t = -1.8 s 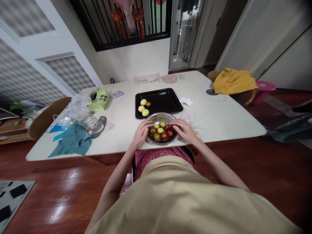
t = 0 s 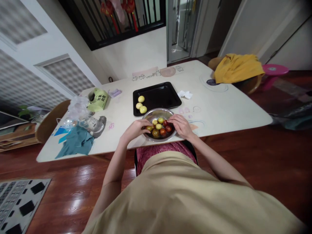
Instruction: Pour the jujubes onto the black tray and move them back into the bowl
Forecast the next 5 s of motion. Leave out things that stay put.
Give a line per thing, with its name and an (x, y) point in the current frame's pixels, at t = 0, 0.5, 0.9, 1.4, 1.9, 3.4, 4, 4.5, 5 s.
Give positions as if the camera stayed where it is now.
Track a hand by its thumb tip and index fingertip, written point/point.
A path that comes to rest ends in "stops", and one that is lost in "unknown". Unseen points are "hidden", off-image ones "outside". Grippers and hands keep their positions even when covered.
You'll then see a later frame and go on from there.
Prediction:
large yellow-green jujube: (143, 110) (143, 110) (143, 110) (143, 110) (143, 110) (157, 120) stops
left hand: (151, 132)/(154, 127) (150, 131)/(152, 129) (150, 129)/(154, 129) (149, 124)/(150, 121) (141, 114)/(144, 109) (157, 124)/(162, 118) (153, 121)/(154, 114) (142, 111)/(140, 103) (142, 109)/(142, 103)

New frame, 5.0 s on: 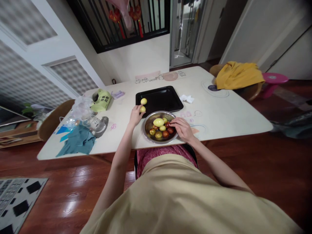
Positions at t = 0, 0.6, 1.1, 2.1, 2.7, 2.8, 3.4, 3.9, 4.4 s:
large pale yellow jujube: (142, 109) (160, 122) (165, 128) (167, 125) stops
large yellow jujube: (144, 101) (144, 101) (144, 101) (144, 101) (144, 101) (144, 101) (147, 102) (157, 120) (157, 128)
left hand: (144, 111)/(144, 105) (164, 128)/(162, 116) (168, 135)/(166, 121) (151, 129)/(157, 123) (148, 129)/(155, 124) (149, 130)/(155, 125) (148, 130)/(156, 125) (148, 131)/(154, 127) (149, 132)/(155, 128)
right hand: (175, 127)/(168, 127) (166, 131)/(163, 123) (166, 133)/(164, 123) (167, 128)/(166, 122) (159, 105)/(155, 102) (154, 104)/(149, 101) (149, 106)/(146, 101) (160, 123)/(155, 117) (158, 132)/(155, 127)

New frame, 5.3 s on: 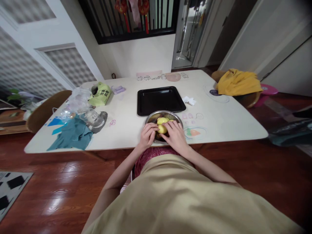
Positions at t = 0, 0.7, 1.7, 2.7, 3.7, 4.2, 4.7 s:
steel bowl: (164, 127) (164, 127) (164, 127) (160, 101) (158, 96) (162, 95) (168, 95)
large yellow jujube: (162, 129) (164, 130) (151, 105) (151, 105) (151, 105) hidden hidden
left hand: (154, 132)/(160, 131) (154, 132)/(160, 131) (146, 123)/(151, 120) (148, 125)/(144, 113) (151, 124)/(149, 113) stops
right hand: (161, 132)/(161, 126) (164, 131)/(164, 127) (182, 118)/(177, 119) (171, 102)/(169, 104) (165, 89)/(165, 91) (169, 88)/(168, 87) unknown

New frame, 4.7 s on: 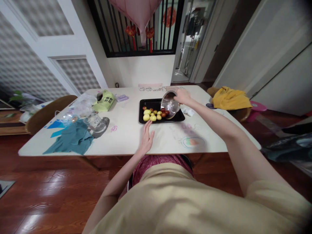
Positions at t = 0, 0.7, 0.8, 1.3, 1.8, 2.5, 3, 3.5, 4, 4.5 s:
steel bowl: (168, 105) (177, 106) (179, 106) (165, 138) stops
red-brown jujube: hidden hidden hidden (167, 117) (168, 118) (166, 116) (168, 130) (167, 136) (169, 141) (169, 141)
left hand: (153, 131)/(152, 121) (153, 131)/(152, 121) (152, 131)/(151, 121) (149, 135)/(152, 124) (150, 135)/(154, 127) (150, 135)/(155, 128) (150, 135)/(155, 129) (149, 134)/(155, 129) (149, 134)/(155, 129) (142, 125)/(146, 121)

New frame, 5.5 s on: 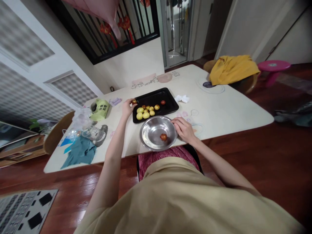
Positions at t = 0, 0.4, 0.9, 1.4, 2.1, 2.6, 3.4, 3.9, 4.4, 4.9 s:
red and yellow mottled jujube: (134, 102) (150, 123) (160, 130) (164, 130) stops
dark red jujube: (163, 102) (163, 102) (163, 102) (163, 102) (163, 102) (164, 102) (158, 122) (158, 130) stops
left hand: (136, 105)/(136, 101) (153, 126)/(152, 121) (159, 134)/(164, 131) (160, 132)/(166, 130) (145, 132)/(152, 128) (146, 132)/(153, 128) (144, 132)/(152, 129) stops
right hand: (174, 124)/(169, 124) (175, 124)/(169, 123) (175, 123)/(169, 123) (175, 123)/(169, 123) (175, 117)/(170, 118) (165, 103)/(161, 100) (159, 125)/(155, 122) (158, 133)/(154, 131) (161, 133)/(157, 130) (169, 125)/(167, 127)

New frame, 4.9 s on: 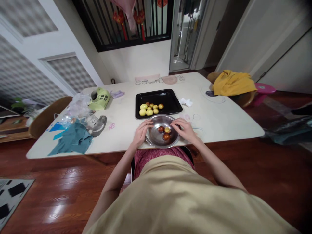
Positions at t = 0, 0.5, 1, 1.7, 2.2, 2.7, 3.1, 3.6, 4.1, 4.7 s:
yellow-brown jujube: (161, 106) (161, 106) (161, 106) (159, 121) (160, 132) (159, 133) (156, 132) stops
left hand: (146, 128)/(154, 128) (147, 111)/(148, 109) (160, 108)/(162, 106) (160, 125)/(162, 119) (159, 136)/(163, 132) (159, 137)/(163, 133) (149, 123)/(152, 123) (146, 125)/(153, 122) stops
right hand: (172, 125)/(170, 127) (177, 125)/(172, 128) (177, 125)/(172, 130) (178, 125)/(172, 130) (178, 125)/(172, 131) (178, 125)/(173, 131) (178, 125)/(173, 131) (169, 115)/(167, 118) (156, 112)/(153, 111) (160, 113)/(159, 109)

